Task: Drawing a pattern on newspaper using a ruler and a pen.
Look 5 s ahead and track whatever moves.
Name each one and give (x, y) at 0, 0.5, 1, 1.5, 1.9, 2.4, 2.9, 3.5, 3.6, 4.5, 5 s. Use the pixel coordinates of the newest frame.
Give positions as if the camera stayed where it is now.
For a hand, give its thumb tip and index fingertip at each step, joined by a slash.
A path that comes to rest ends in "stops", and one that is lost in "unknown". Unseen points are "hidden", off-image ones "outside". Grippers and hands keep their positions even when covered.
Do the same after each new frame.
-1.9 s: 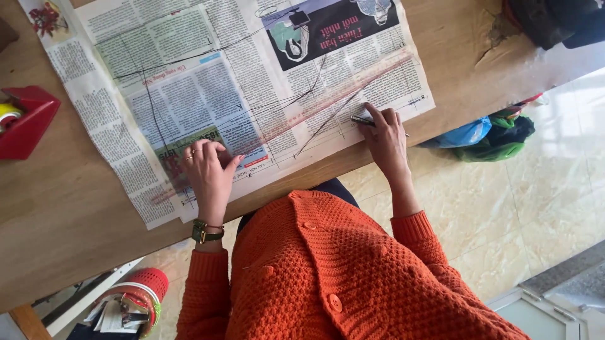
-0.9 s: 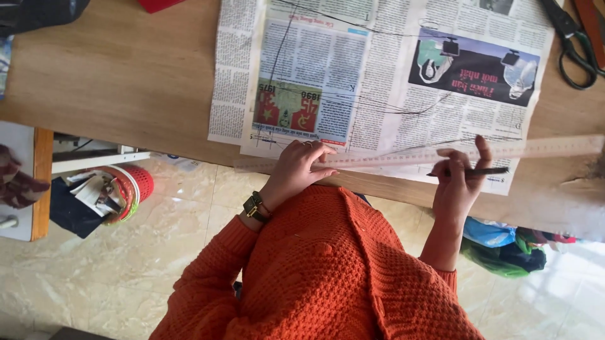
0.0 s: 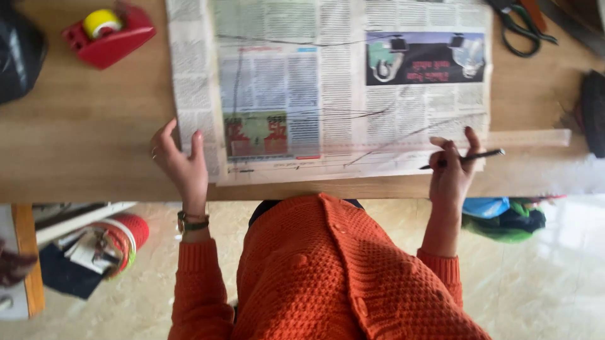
clear plastic ruler with red markings: (392, 145) (370, 116) (348, 40) (341, 41) (341, 36) (342, 34) (345, 32) (345, 31) (347, 27) (349, 25) (355, 26)
black pen: (465, 159) (431, 131) (419, 58) (455, 69) (484, 73) (484, 67) (482, 70) (478, 58) stops
left hand: (198, 134)/(175, 121) (273, 140)/(259, 121) (261, 117)/(245, 100) (219, 50)/(186, 26) (217, 41)/(188, 24) (206, 37)/(188, 19) (207, 41)/(193, 26) (205, 45)/(191, 30) (208, 45)/(195, 32) (211, 42)/(192, 23) (211, 39)/(194, 21)
right hand: (450, 146)/(470, 131) (416, 121)/(430, 104) (405, 51)/(417, 37) (446, 67)/(473, 45) (476, 56)/(489, 51) (474, 53)/(492, 44) (474, 62)/(490, 48) (461, 41)/(488, 29) stops

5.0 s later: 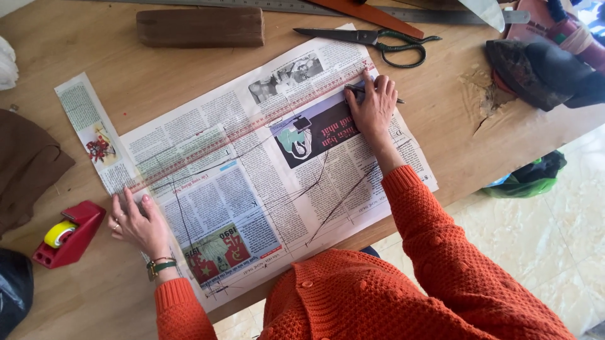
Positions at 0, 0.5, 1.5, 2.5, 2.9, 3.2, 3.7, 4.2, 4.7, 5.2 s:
clear plastic ruler with red markings: (251, 127) (249, 125) (245, 126) (247, 126) (253, 125) (255, 124) (262, 122) (264, 145) (322, 229) (328, 229)
black pen: (372, 94) (373, 94) (366, 94) (157, 173) (158, 175) (157, 173) (264, 221) (359, 243) (391, 222) (400, 214)
left hand: (143, 196)/(124, 189) (141, 195)/(125, 188) (143, 173)/(124, 177) (148, 161)/(151, 171) (152, 156)/(153, 166) (149, 159)/(151, 165) (183, 164)/(158, 154) (178, 189)/(169, 198) (231, 279)/(217, 286) (228, 279)/(215, 286)
right hand: (346, 89)/(366, 70) (346, 89)/(367, 70) (341, 89)/(359, 73) (138, 177)/(149, 179) (142, 177)/(152, 182) (143, 177)/(151, 181) (248, 217)/(245, 215) (349, 231)/(344, 227) (380, 214)/(384, 211) (389, 209)/(392, 206)

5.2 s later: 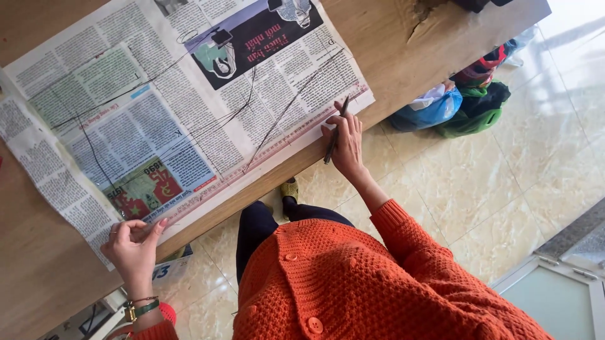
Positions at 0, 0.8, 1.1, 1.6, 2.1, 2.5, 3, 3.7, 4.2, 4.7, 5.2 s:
clear plastic ruler with red markings: (265, 157) (265, 154) (265, 154) (266, 153) (265, 156) (259, 156) (238, 165) (228, 182) (223, 174) (230, 172) (254, 158)
black pen: (337, 130) (330, 127) (330, 128) (330, 128) (330, 129) (329, 129) (331, 146) (162, 222) (170, 217) (170, 217) (270, 193)
left hand: (164, 223)/(148, 230) (164, 220)/(147, 226) (162, 217)/(145, 225) (164, 215)/(145, 225) (164, 216)/(146, 225) (165, 214)/(143, 222) (137, 207)/(125, 208) (136, 230)/(121, 230) (141, 224)/(129, 224) (143, 222)/(134, 220) (183, 217)/(171, 212)
right hand: (325, 126)/(328, 123) (318, 124)/(323, 119) (317, 124)/(322, 119) (318, 123)/(323, 121) (319, 124)/(322, 121) (317, 124)/(321, 122) (323, 134)/(320, 127) (145, 226)/(150, 226) (155, 220)/(159, 220) (157, 219)/(160, 223) (263, 183)/(260, 180)

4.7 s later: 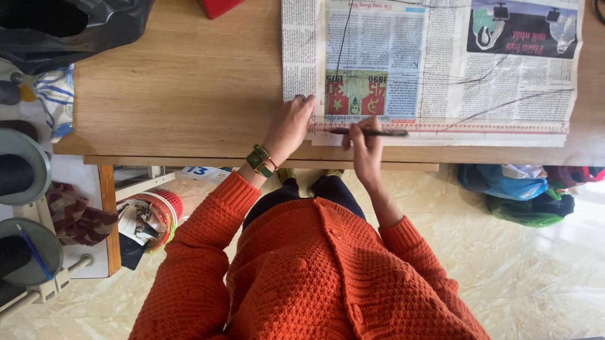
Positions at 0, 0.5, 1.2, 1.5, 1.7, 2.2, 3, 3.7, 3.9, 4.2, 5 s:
clear plastic ruler with red markings: (440, 128) (449, 130) (526, 71) (338, 48) (336, 45) (333, 49) (332, 46) (330, 46) (330, 46) (330, 45) (332, 61)
black pen: (369, 132) (465, 167) (407, 178) (356, 200) (341, 196) (342, 190) (340, 188) stops
left hand: (308, 121)/(311, 115) (336, 139)/(329, 128) (366, 184)/(364, 179) (321, 78)/(315, 50) (334, 65)/(332, 21) (334, 63)/(328, 24) (333, 59)/(325, 27) (331, 60)/(329, 21) (330, 60)/(329, 23) (330, 60)/(330, 23) (332, 85)/(331, 22)
right hand: (354, 126)/(353, 132) (467, 155)/(460, 150) (418, 157)/(412, 169) (346, 177)/(350, 195) (332, 176)/(336, 194) (333, 174)/(340, 191) (333, 172)/(338, 188) stops

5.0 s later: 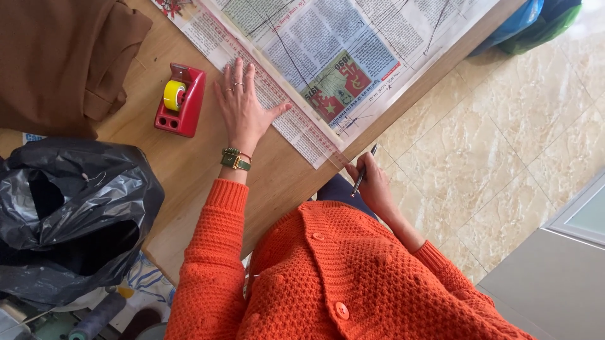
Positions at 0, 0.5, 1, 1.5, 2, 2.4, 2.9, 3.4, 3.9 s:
clear plastic ruler with red markings: (276, 89) (291, 110) (290, 114) (289, 120) (290, 109) (292, 113) stops
black pen: (363, 171) (371, 164) (357, 150) (241, 14) (334, 114) (363, 129) (366, 147) (366, 150) (319, 102)
left hand: (292, 105)/(250, 62) (292, 105)/(250, 64) (292, 105)/(248, 63) (292, 110)/(251, 66) (292, 107)/(251, 67) (293, 109)/(263, 79) (308, 131)/(264, 84) stops
right hand: (348, 165)/(363, 172) (358, 154)/(356, 154) (343, 145)/(343, 148) (220, 19)/(227, 19) (313, 121)/(322, 124) (346, 130)/(345, 125) (353, 143)/(355, 147) (353, 147)/(357, 150) (308, 101)/(311, 103)

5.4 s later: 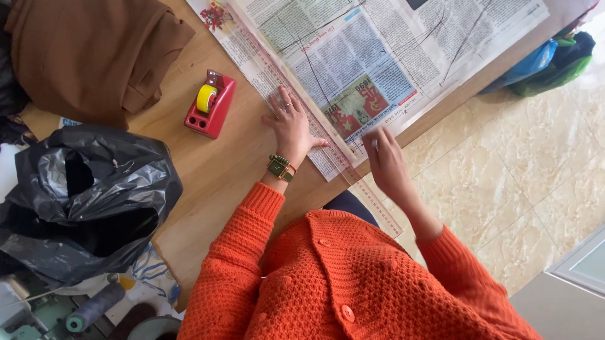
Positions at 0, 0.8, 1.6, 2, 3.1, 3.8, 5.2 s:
clear plastic ruler with red markings: (312, 130) (330, 44) (276, 89) (299, 86) (254, 77) (314, 64) (302, 59)
black pen: (372, 144) (404, 150) (456, 55) outside outside outside outside
left hand: (328, 146)/(291, 97) (302, 129)/(276, 103) (216, 77)/(199, 75) (236, 126)/(252, 103) (214, 99)/(208, 101) (282, 96)/(271, 98) (283, 76)/(272, 72)
right hand: (364, 141)/(363, 143) (380, 145)/(394, 131) (423, 78)/(422, 60) (403, 34)/(397, 19) outside outside outside

